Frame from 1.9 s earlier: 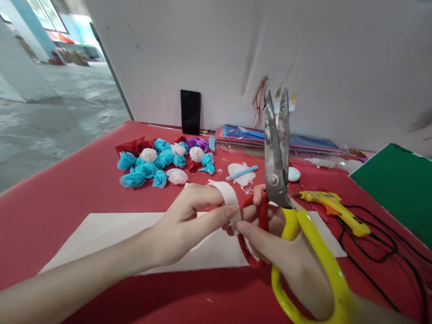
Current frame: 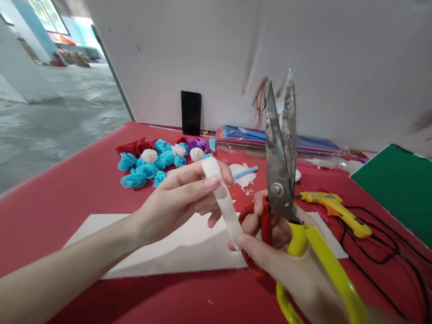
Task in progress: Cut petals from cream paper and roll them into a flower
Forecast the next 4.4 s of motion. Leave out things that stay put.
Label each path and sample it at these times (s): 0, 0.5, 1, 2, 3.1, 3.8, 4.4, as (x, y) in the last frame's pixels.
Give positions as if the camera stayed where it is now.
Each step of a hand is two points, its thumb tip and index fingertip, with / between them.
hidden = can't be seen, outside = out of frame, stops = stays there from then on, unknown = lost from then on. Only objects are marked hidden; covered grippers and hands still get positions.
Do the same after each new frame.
scissors with red and yellow handles: (283, 207) (285, 208) (286, 191) (275, 208) (287, 208) (274, 192) (273, 193)
cream paper strip: (224, 200) (230, 203) (238, 218) (224, 201) (221, 207) (231, 217) (230, 203)
left hand: (223, 180)/(231, 188) (221, 162)/(246, 168) (228, 205)/(215, 249) (224, 179)/(211, 211) (219, 185)/(222, 185) (219, 191)/(210, 228) (227, 197)/(229, 235)
right hand: (234, 239)/(254, 219) (232, 235)/(253, 217) (244, 213)/(252, 205) (229, 235)/(248, 218) (235, 237)/(256, 219) (240, 216)/(248, 211) (240, 216)/(243, 207)

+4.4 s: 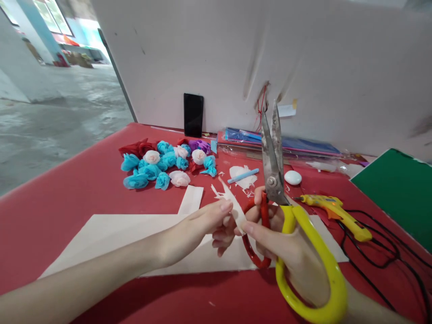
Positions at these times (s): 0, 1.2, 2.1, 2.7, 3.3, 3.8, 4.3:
scissors with red and yellow handles: (276, 196) (269, 215) (267, 219) (273, 216) (281, 208) (275, 209) (271, 215)
cream paper strip: (234, 205) (225, 209) (225, 215) (225, 210) (235, 222) (232, 213) (227, 211)
left hand: (231, 199)/(233, 237) (225, 193)/(221, 222) (229, 193)/(223, 221) (216, 187)/(211, 218) (231, 203)/(226, 248) (230, 199)/(223, 228) (223, 196)/(216, 222)
right hand: (244, 219)/(247, 210) (230, 244)/(242, 220) (227, 249)/(241, 227) (231, 237)/(247, 221) (238, 232)/(253, 217) (235, 235)/(250, 214) (228, 238)/(244, 220)

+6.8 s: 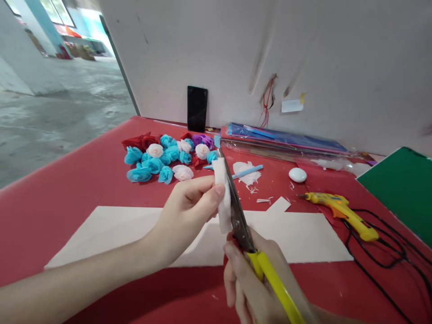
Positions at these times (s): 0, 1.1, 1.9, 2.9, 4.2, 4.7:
scissors with red and yellow handles: (245, 238) (277, 215) (277, 239) stops
cream paper strip: (223, 195) (212, 184) (228, 213) (282, 170) (297, 191) (292, 200)
left hand: (224, 186)/(213, 216) (210, 175)/(206, 195) (231, 198)/(216, 216) (244, 179)/(240, 185) (240, 175)/(258, 181) (255, 181)/(259, 181)
right hand: (219, 243)/(215, 249) (284, 224)/(287, 229) (253, 195)/(245, 202) (284, 156)/(284, 159) (296, 183)/(297, 190) (293, 196)/(292, 201)

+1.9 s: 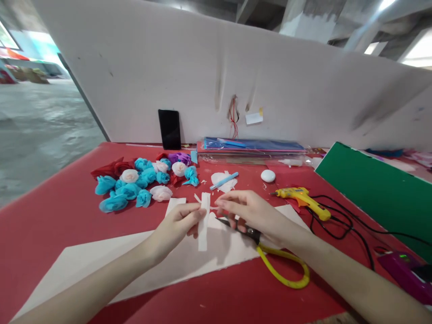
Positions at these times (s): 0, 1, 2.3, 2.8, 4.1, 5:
cream paper strip: (204, 221) (247, 175) (260, 191) (259, 199) (259, 197) (257, 195)
light blue stick: (224, 181) (224, 181) (224, 181) (229, 180) (231, 180) (236, 179)
left hand: (205, 208)/(193, 226) (219, 188)/(216, 194) (217, 185)/(234, 188) (232, 188)/(235, 187) (227, 189)/(221, 194) (227, 182)/(230, 188)
right hand: (223, 202)/(219, 209) (246, 164)/(247, 166) (259, 184)/(261, 190) (259, 195)/(260, 200) (261, 193)/(260, 197) (255, 190)/(252, 193)

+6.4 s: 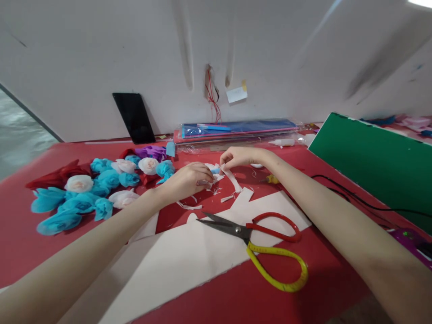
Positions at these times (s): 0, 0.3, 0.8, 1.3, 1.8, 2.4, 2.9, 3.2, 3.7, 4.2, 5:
cream paper strip: (232, 178) (232, 178) (232, 178) (232, 179) (232, 178) (233, 179) (222, 186) (207, 187) (205, 178) (196, 180) (119, 261)
cream paper strip: hidden hidden hidden hidden (206, 180) (213, 165) (204, 170) (202, 179) (193, 183) (193, 187) (123, 260)
left hand: (213, 184)/(214, 188) (212, 185)/(213, 188) (207, 190)/(211, 194) (209, 187)/(212, 191) (207, 181)/(209, 187) (203, 158)/(206, 160) (197, 164)/(202, 168) (194, 167)/(201, 170) (187, 152)/(212, 179) (206, 183)/(208, 200) (155, 249)/(135, 291)
right hand: (220, 171)/(219, 171) (220, 171)/(220, 171) (219, 172)/(219, 172) (220, 171)/(220, 172) (220, 171)/(220, 171) (219, 170)/(222, 171) (217, 171)/(216, 175) (204, 177)/(204, 179) (198, 159)/(206, 164) (202, 166)/(206, 164) (135, 228)/(136, 218)

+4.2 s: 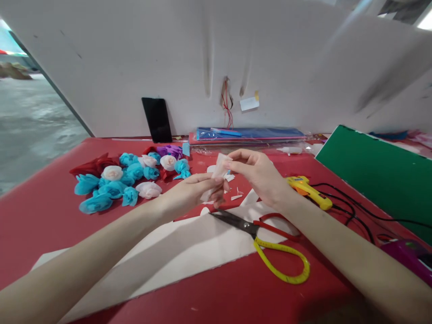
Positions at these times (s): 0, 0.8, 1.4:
cream paper strip: (217, 175) (159, 231) (136, 226)
cream paper strip: (214, 180) (162, 230) (138, 227)
left hand: (225, 178)/(226, 192) (185, 225)/(173, 252) (127, 241)/(106, 272)
right hand: (224, 163)/(226, 162) (172, 207)/(167, 201) (150, 220)/(167, 224)

